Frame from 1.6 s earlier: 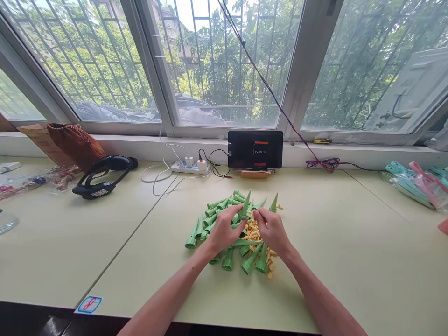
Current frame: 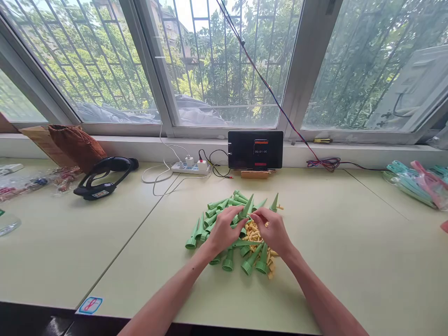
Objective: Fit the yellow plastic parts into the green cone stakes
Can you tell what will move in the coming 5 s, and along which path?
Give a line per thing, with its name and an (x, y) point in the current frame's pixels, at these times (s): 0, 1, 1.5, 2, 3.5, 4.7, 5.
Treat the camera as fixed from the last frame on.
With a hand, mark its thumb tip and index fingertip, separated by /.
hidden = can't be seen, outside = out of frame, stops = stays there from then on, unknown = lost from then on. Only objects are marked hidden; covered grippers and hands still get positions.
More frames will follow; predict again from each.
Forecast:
right hand: (253, 214)/(254, 222) (252, 214)/(252, 218) (253, 215)/(255, 224) (254, 214)/(261, 226) (255, 213)/(261, 226) (255, 213)/(262, 228) (255, 213)/(264, 229)

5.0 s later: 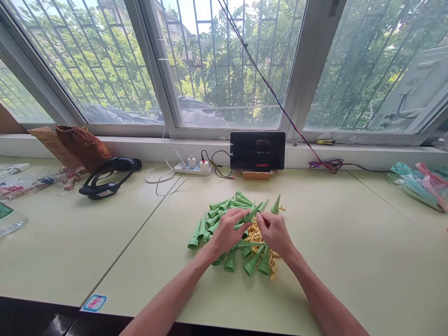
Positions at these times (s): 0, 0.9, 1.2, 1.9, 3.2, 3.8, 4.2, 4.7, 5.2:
left hand: (250, 223)/(254, 212) (250, 221)/(247, 212) (249, 221)/(250, 210) (249, 217)/(247, 208) (248, 219)/(249, 212) (251, 224)/(256, 214) (248, 220)/(252, 211) (244, 212)/(244, 207) (246, 213)/(246, 221)
right hand: (257, 214)/(266, 230) (255, 216)/(252, 219) (256, 215)/(257, 226) (254, 216)/(251, 212) (254, 216)/(252, 222) (258, 214)/(261, 227) (256, 214)/(258, 225) (259, 212)/(258, 220) (255, 216)/(254, 220)

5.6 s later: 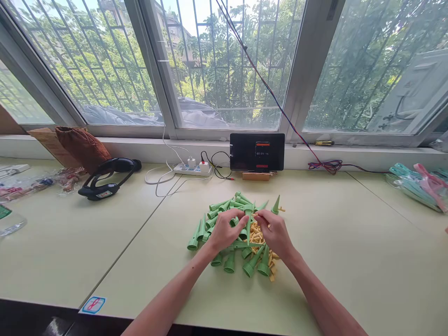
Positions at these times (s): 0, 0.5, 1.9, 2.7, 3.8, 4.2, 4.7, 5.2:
green cone stake: (249, 225) (251, 215) (252, 223) (248, 221) (252, 217) stops
left hand: (248, 217)/(246, 220) (251, 222)/(249, 222) (245, 221)/(254, 215) (244, 217)/(250, 210) (253, 227)/(258, 214) (254, 227)/(261, 224) (256, 228)/(253, 216) (251, 222)/(255, 217)
right hand: (257, 215)/(255, 221) (258, 214)/(260, 226) (256, 216)/(265, 230) (254, 218)/(263, 232) (258, 215)/(266, 227) (263, 211)/(270, 223) (262, 209)/(266, 223) (259, 212)/(266, 226)

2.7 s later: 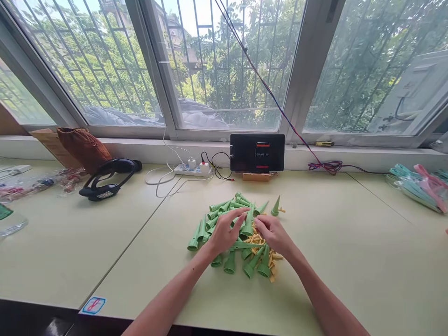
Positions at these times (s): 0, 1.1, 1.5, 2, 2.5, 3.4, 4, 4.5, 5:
green cone stake: (249, 222) (252, 218) (255, 216) (256, 216) (255, 217) (251, 221) (251, 219) (253, 216) (255, 219)
left hand: (244, 218)/(251, 211) (253, 228)/(258, 215) (254, 228)/(261, 225) (257, 229)/(253, 217) (251, 223)/(256, 218) (246, 220)/(253, 211) (250, 221)/(253, 209) (252, 224)/(254, 210) (252, 226)/(258, 214)
right hand: (254, 219)/(264, 232) (259, 216)/(266, 228) (263, 211)/(270, 224) (262, 210)/(266, 223) (259, 213)/(266, 227) (255, 216)/(263, 230) stops

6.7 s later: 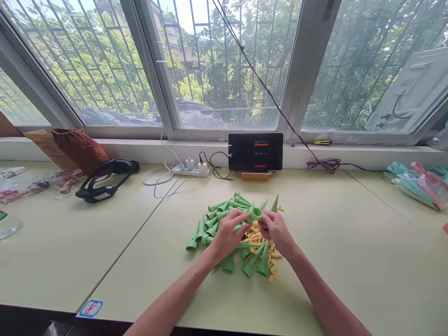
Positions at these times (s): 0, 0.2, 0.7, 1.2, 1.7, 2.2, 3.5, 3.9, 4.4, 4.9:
green cone stake: (255, 216) (257, 217) (257, 214) (251, 219) (251, 218) (251, 213) (257, 220) (253, 220) (251, 229) (250, 228)
left hand: (251, 225)/(255, 214) (249, 223)/(256, 215) (246, 218)/(251, 209) (247, 217)/(246, 224) (249, 219)/(248, 223) (251, 223)/(252, 219) (248, 222)/(256, 215) (245, 214)/(241, 226) (250, 218)/(243, 229) (252, 221)/(247, 225)

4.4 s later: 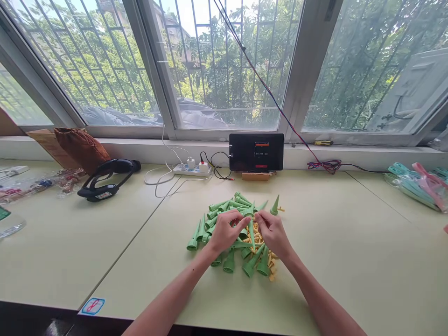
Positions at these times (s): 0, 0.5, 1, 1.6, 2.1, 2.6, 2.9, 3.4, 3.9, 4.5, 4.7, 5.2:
green cone stake: (251, 229) (250, 227) (250, 223) (253, 219) (256, 225) (254, 217) (250, 218) (250, 216) (250, 215) stops
left hand: (250, 218)/(243, 229) (252, 221)/(248, 225) (252, 221)/(249, 222) (253, 227)/(253, 223) (250, 227)/(259, 222) (245, 214)/(246, 220) (251, 219)/(249, 224) (251, 222)/(250, 221) (251, 222)/(250, 221) (250, 218)/(252, 217) (250, 219)/(255, 219) (250, 219)/(254, 221)
right hand: (256, 214)/(261, 228) (256, 213)/(262, 228) (256, 213)/(260, 227) (255, 215)/(265, 229) (254, 218)/(264, 230) (258, 212)/(264, 226) (255, 216)/(260, 229) (255, 217)/(262, 230) (254, 216)/(260, 230) (245, 227)/(255, 234) stops

